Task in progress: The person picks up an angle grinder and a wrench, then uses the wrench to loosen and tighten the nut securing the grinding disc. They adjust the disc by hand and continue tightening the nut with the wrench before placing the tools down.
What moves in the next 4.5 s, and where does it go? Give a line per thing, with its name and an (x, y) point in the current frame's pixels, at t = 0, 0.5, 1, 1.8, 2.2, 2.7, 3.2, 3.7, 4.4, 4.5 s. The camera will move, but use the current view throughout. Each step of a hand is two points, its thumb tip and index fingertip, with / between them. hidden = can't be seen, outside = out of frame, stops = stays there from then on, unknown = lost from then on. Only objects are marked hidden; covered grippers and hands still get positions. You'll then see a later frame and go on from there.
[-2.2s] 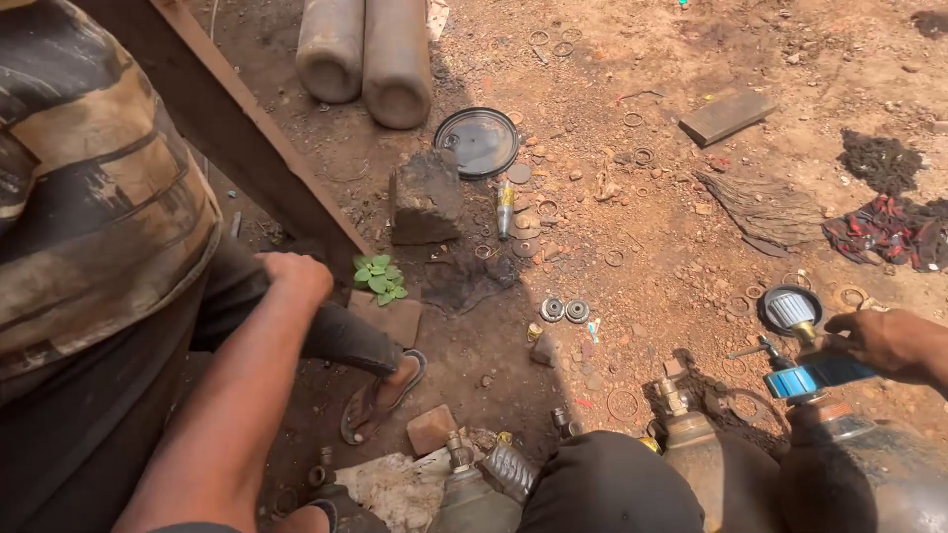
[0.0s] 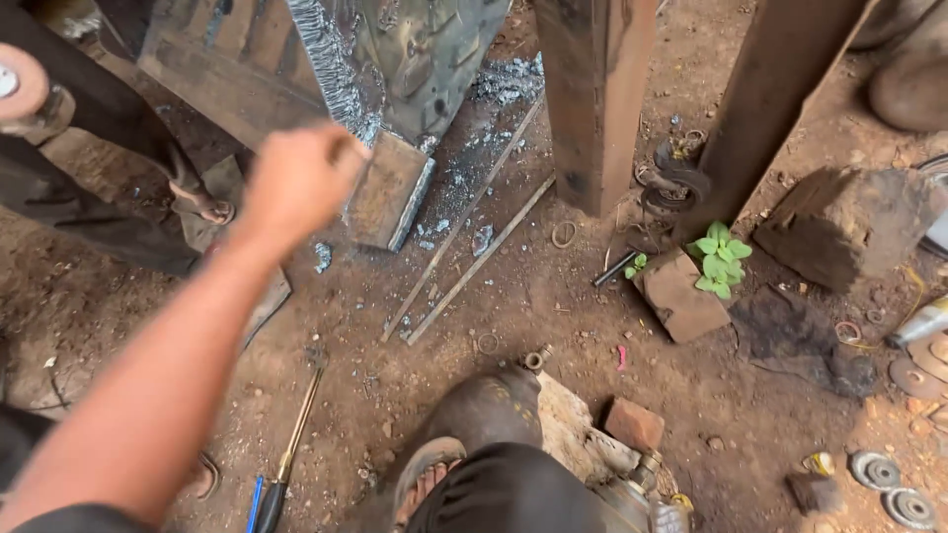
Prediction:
teal angle grinder with disc: (27, 95) (143, 136) (163, 268) (362, 226) (361, 239) (349, 261) (235, 308) (228, 381) (274, 519) (257, 522)
left hand: (365, 153)/(353, 146) (36, 118)/(80, 59) (80, 257)/(118, 224) (256, 245)/(337, 206) (256, 264)/(322, 222) (242, 265)/(311, 226) (199, 276)/(293, 274) (222, 339)/(328, 326) (271, 511)/(351, 445) (241, 528)/(338, 450)

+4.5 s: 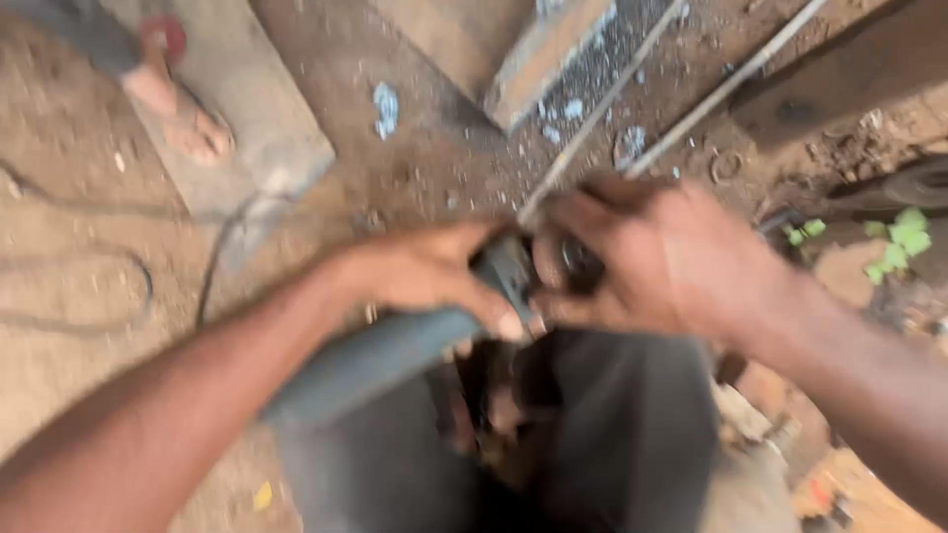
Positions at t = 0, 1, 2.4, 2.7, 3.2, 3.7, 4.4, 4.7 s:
teal angle grinder with disc: (427, 333) (451, 315) (411, 206) (442, 220) (519, 260) (479, 310) (485, 347) (489, 332)
left hand: (527, 338)/(565, 239) (534, 336)/(536, 239) (454, 147)/(435, 115) (484, 142)/(474, 111) (563, 188)/(559, 167) (517, 252)/(519, 215) (529, 289)/(525, 234) (535, 285)/(527, 226)
right hand: (547, 302)/(560, 210) (585, 338)/(597, 257) (446, 110)/(415, 32) (402, 83)/(452, 47) (515, 91)/(527, 86) (462, 180)/(471, 134) (485, 277)/(471, 225) (503, 262)/(501, 161)

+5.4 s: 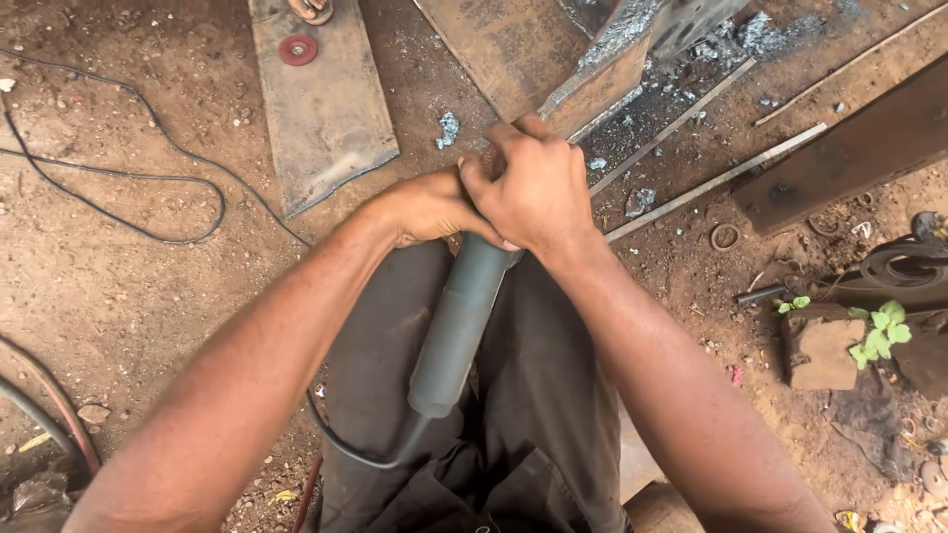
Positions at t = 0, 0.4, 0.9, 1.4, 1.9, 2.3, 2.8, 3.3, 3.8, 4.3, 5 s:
teal angle grinder with disc: (472, 281) (469, 296) (463, 294) (459, 305) (459, 300) (463, 299) (466, 296) (470, 305) (467, 306) (468, 316) (472, 312)
left hand: (503, 249)/(511, 220) (468, 258)/(466, 234) (442, 261)/(439, 243) (430, 268)/(428, 253) (431, 268)/(454, 230) (433, 257)/(461, 217) (438, 263)/(467, 221) (441, 272)/(465, 231) (444, 282)/(477, 228) (429, 249)/(447, 229) (422, 121)/(447, 128)
right hand: (469, 158)/(491, 131) (436, 175)/(445, 140) (416, 194)/(424, 164) (417, 201)/(427, 170) (431, 227)/(449, 154) (450, 248)/(434, 166) (464, 238)/(447, 168) (469, 267)/(444, 154) (466, 259)/(441, 159) (400, 215)/(441, 175) (415, 220)/(425, 197)

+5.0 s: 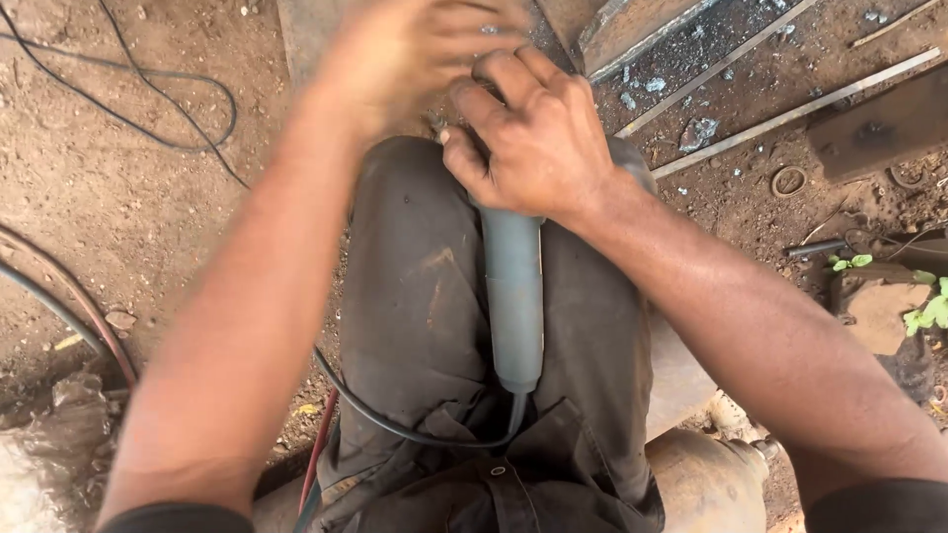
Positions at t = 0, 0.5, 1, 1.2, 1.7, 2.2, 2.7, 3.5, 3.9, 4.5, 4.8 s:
teal angle grinder with disc: (512, 252) (511, 248) (514, 248) (514, 249) (518, 260) (502, 261) (495, 240) (209, 26) (344, 125) (493, 151) (562, 104)
silver pin wrench: hidden hidden hidden hidden hidden (466, 75) (466, 75) (466, 75) (482, 82) outside outside
left hand: outside/(500, 12) (472, 20)/(477, 49) (453, 38)/(462, 63) (452, 40)/(461, 64) (460, 54)/(475, 74) (477, 154)/(463, 135) (511, 233)/(476, 118) (291, 87)/(305, 28) (329, 107)/(337, 67) (557, 166)/(582, 124) (630, 141)/(652, 79)
right hand: (453, 135)/(467, 107) (468, 145)/(470, 110) (478, 145)/(467, 118) (473, 151)/(462, 120) (456, 169)/(458, 123) (460, 168)/(468, 106) (617, 243)/(624, 189) (486, 141)/(501, 143) (463, 140)/(480, 139) (672, 103)/(658, 104) (737, 99)/(735, 94)

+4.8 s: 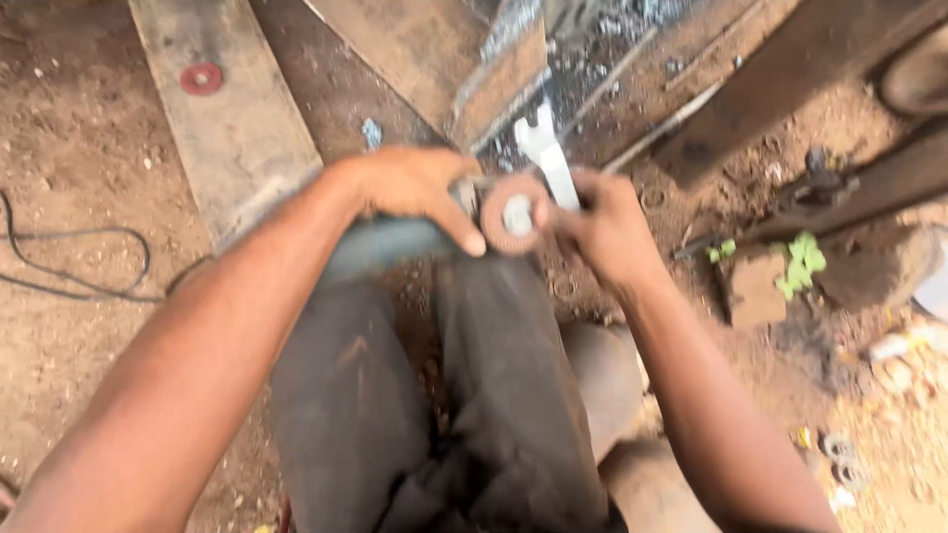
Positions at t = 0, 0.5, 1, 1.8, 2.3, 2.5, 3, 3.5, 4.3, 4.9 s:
teal angle grinder with disc: (415, 234) (399, 236) (405, 237) (403, 241) (404, 248) (399, 246) (407, 246) (405, 248) (402, 264) (407, 266)
silver pin wrench: (555, 170) (529, 179) (525, 163) (537, 203) (531, 176) (537, 190) (459, 288) (472, 286) (446, 273) (453, 254)
left hand: (468, 254)/(481, 200) (453, 252)/(458, 175) (455, 253)/(463, 181) (454, 255)/(454, 186) (455, 260)/(455, 180) (451, 258)/(457, 187) (458, 258)/(460, 183) (456, 261)/(459, 190) (504, 228)/(436, 234) (511, 229)/(434, 240)
right hand: (534, 209)/(536, 204) (512, 198)/(516, 183) (523, 202)/(528, 186) (525, 208)/(531, 208) (521, 202)/(530, 184) (547, 201)/(539, 208) (513, 267)/(493, 285) (523, 266)/(507, 296) (516, 264)/(499, 300) (508, 264)/(492, 300)

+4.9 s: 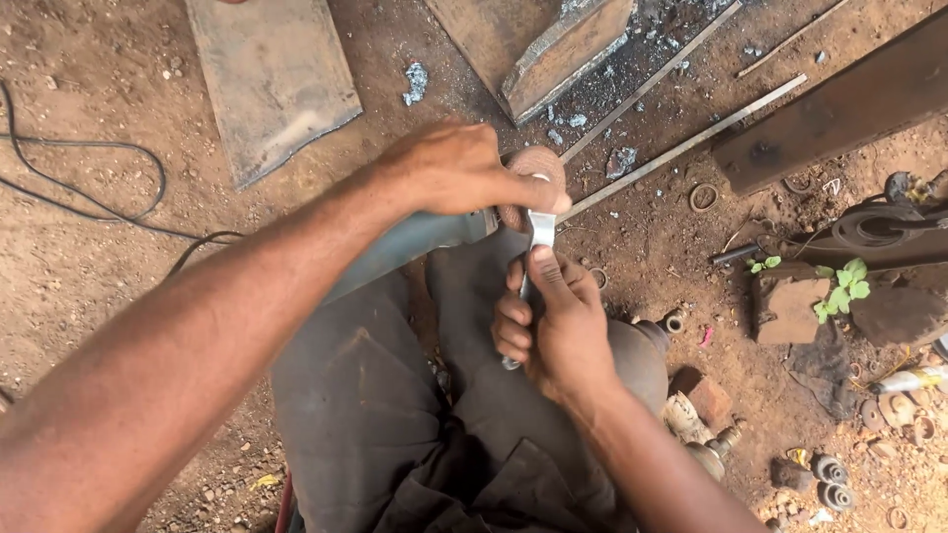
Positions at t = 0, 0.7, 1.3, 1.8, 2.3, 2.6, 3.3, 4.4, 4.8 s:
teal angle grinder with disc: (430, 231) (436, 234) (434, 238) (432, 238) (415, 227) (405, 231) (412, 226) (408, 229) (415, 233)
silver pin wrench: (533, 266) (531, 266) (557, 259) (571, 253) (598, 207) (575, 259) (534, 263) (523, 261) (519, 272)
left hand: (552, 207)/(462, 206) (565, 209)/(478, 206) (570, 211)/(484, 207) (568, 205)/(490, 201) (516, 253)/(473, 209) (479, 253)/(445, 213) (496, 241)/(445, 199) (543, 208)/(458, 202) (537, 219)/(461, 209)
right hand: (544, 247)/(520, 284) (541, 248)/(512, 279) (560, 242)/(543, 287) (561, 248)/(553, 279) (586, 213)/(599, 242) (583, 247)/(569, 296) (548, 232)/(525, 283) (532, 239)/(512, 286) (523, 243)/(504, 288)

